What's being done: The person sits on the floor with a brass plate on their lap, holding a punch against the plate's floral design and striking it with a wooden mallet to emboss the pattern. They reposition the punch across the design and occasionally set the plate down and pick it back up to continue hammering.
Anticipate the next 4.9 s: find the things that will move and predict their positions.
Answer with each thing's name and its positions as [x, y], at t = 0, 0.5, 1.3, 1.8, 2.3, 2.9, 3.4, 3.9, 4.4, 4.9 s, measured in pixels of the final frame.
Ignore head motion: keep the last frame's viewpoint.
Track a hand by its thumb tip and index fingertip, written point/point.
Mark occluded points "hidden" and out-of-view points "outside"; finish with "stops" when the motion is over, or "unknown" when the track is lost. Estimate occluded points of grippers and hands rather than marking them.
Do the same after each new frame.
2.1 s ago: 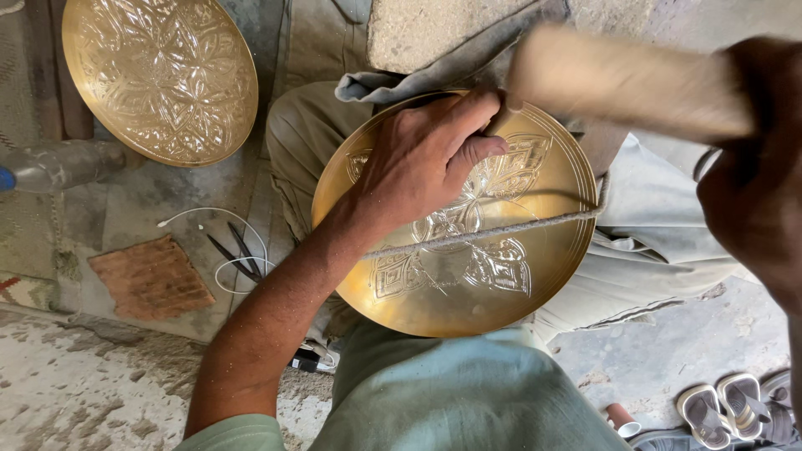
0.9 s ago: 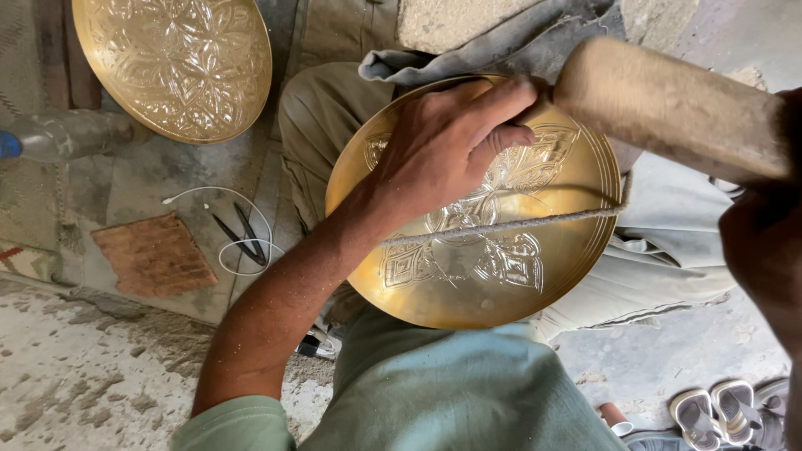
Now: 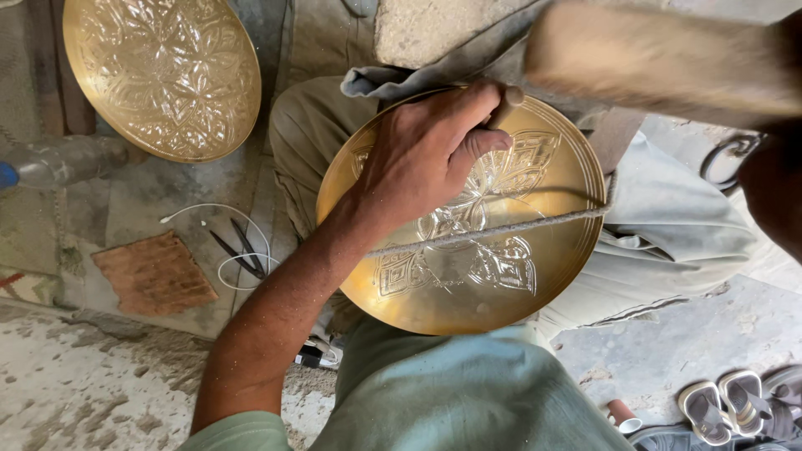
wooden mallet: hidden hidden hidden [752, 68] [701, 73] [665, 110] [660, 103] [654, 95] [649, 88] [654, 82]
left hand: [510, 138]/[497, 102] [509, 136]/[500, 95] [511, 134]/[509, 91] [511, 133]/[511, 88] [507, 130]/[514, 83] [506, 127]/[499, 95] stops

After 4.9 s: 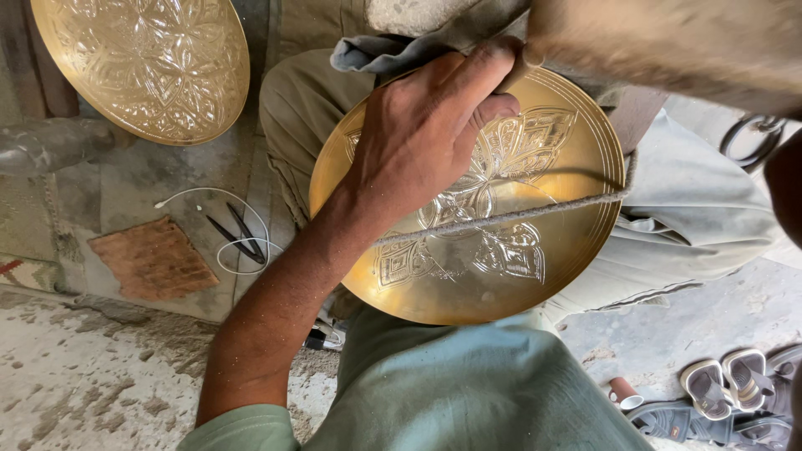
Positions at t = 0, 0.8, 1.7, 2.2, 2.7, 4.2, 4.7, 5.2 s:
metal punch: [515, 73] [214, 167] [285, 244] [233, 294] [276, 270] [600, 149] stops
wooden mallet: [683, 48] [776, 234] [598, 258] [674, 311] [668, 284] outside outside [770, 146]
left hand: [515, 99]/[510, 59] [256, 162]/[226, 154] [306, 254]/[294, 230] [255, 295]/[237, 270] [303, 276]/[287, 250] [589, 182]/[607, 139] stops
right hand: [728, 124]/[755, 89] [708, 246]/[746, 225] [545, 287]/[579, 265] [633, 295]/[652, 293] [638, 269]/[650, 267] outside outside [785, 191]/outside

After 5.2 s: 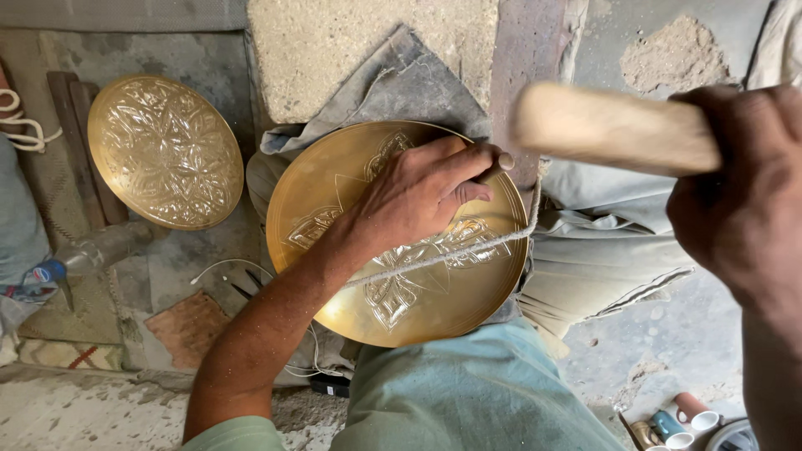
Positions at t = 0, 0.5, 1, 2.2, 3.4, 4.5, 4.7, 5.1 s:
metal punch: [494, 169] [485, 175] [491, 176] [493, 175] [498, 175] [452, 166] stops
wooden mallet: [639, 132] [616, 148] [672, 141] [673, 169] [664, 176] [671, 99] [658, 107] [629, 114]
left hand: [492, 198]/[496, 158] [489, 200]/[493, 165] [488, 200]/[496, 164] [487, 199]/[496, 159] [486, 195]/[497, 163] [464, 191]/[449, 163] [462, 192]/[446, 167] [459, 193]/[443, 172]
right hand: [672, 167]/[697, 121] [674, 175]/[670, 124] [658, 180]/[677, 133] [652, 200]/[678, 160] [639, 206]/[653, 176] [667, 140]/[649, 108] [656, 146]/[634, 107] [660, 165]/[635, 117]

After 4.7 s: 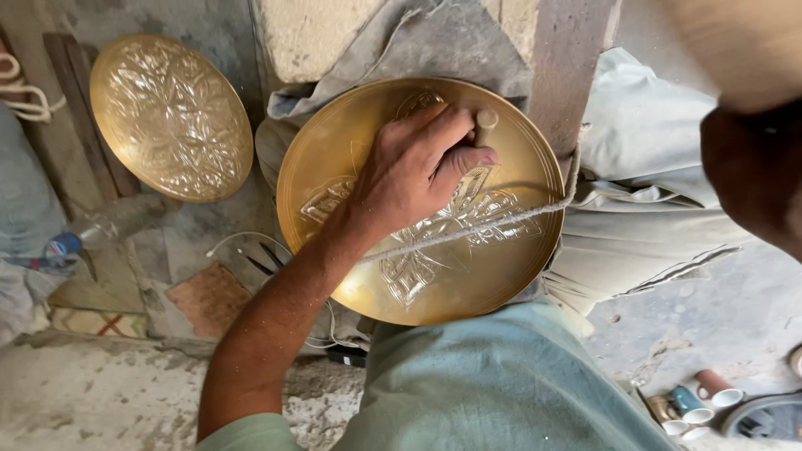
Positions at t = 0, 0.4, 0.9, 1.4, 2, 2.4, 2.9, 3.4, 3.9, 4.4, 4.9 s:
metal punch: [482, 132] [479, 133] [476, 141] [483, 139] [476, 149] [480, 149] [493, 144] [491, 145] [499, 144] [503, 145] [465, 140]
wooden mallet: [746, 50] [710, 59] [627, 119] [696, 78] [614, 112] [627, 115] [766, 112] [643, 141] hidden hidden hidden
left hand: [495, 159]/[478, 129] [492, 160]/[474, 135] [490, 161]/[478, 135] [490, 163]/[486, 131] [487, 166]/[491, 128] [486, 167]/[496, 130] [486, 166]/[494, 133] [492, 168]/[497, 133] [492, 170]/[505, 127] [492, 171]/[510, 125] [472, 163]/[469, 124]
right hand: [736, 101]/[715, 52] [742, 123]/[720, 62] [728, 152]/[709, 100] [715, 139]/[702, 79] [705, 138]/[702, 70] [696, 144]/[701, 77] [698, 178]/[708, 116] [674, 147]/[697, 108] unknown

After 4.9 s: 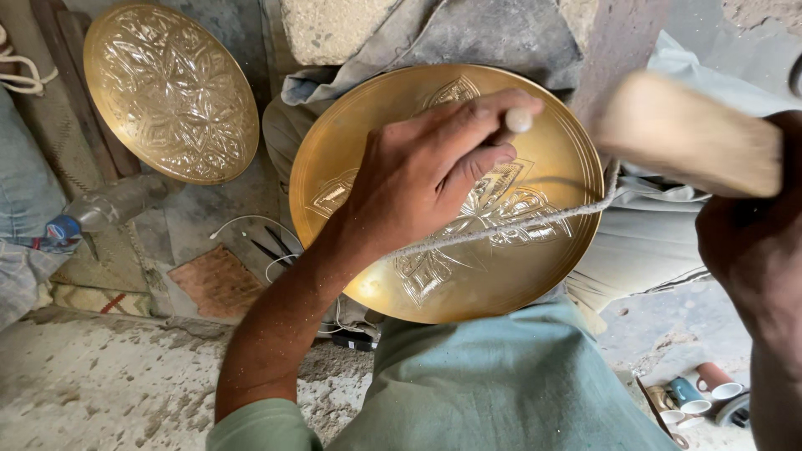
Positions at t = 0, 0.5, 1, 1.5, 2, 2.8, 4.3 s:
metal punch: [508, 130] [488, 127] [496, 117] [503, 113] [509, 112] [514, 116] [501, 123]
left hand: [512, 157]/[515, 113] [504, 154]/[494, 115] [509, 146]/[496, 112] [512, 146]/[506, 100] [512, 149]/[504, 101] [514, 153]/[515, 104] [506, 157]/[508, 108]

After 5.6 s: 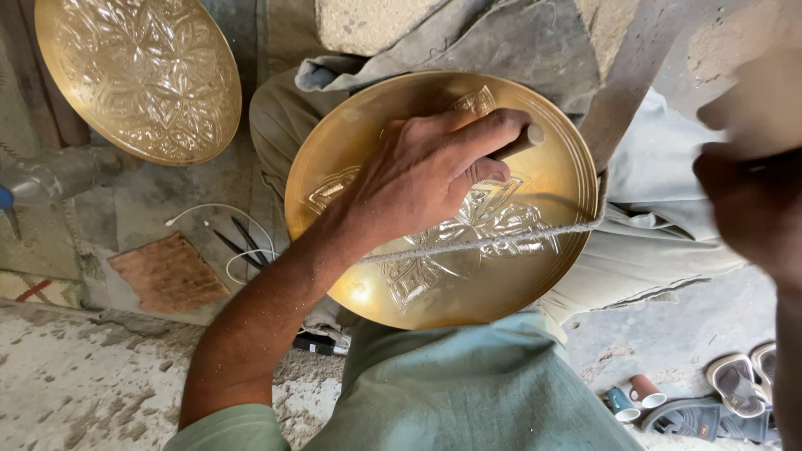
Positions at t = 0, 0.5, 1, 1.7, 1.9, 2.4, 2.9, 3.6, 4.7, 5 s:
brass plate with partly embossed floral design: [441, 200] [441, 200] [441, 200] [441, 200] [441, 200] [441, 200] [449, 215] stops
metal punch: [516, 144] [517, 145] [518, 146] [507, 158] [372, 187] [269, 224] [345, 325] [371, 221] [491, 135] [492, 128]
wooden mallet: hidden hidden [755, 110] [654, 170] [763, 188] [668, 276] [661, 290] [664, 268] [701, 31] outside
left hand: [507, 174]/[521, 132] [508, 174]/[525, 131] [507, 170]/[528, 131] [505, 174]/[511, 143] [409, 188]/[400, 162] [293, 236]/[276, 213] [357, 336]/[339, 312] [407, 252]/[380, 225] [504, 143]/[489, 129] [505, 145]/[492, 126]

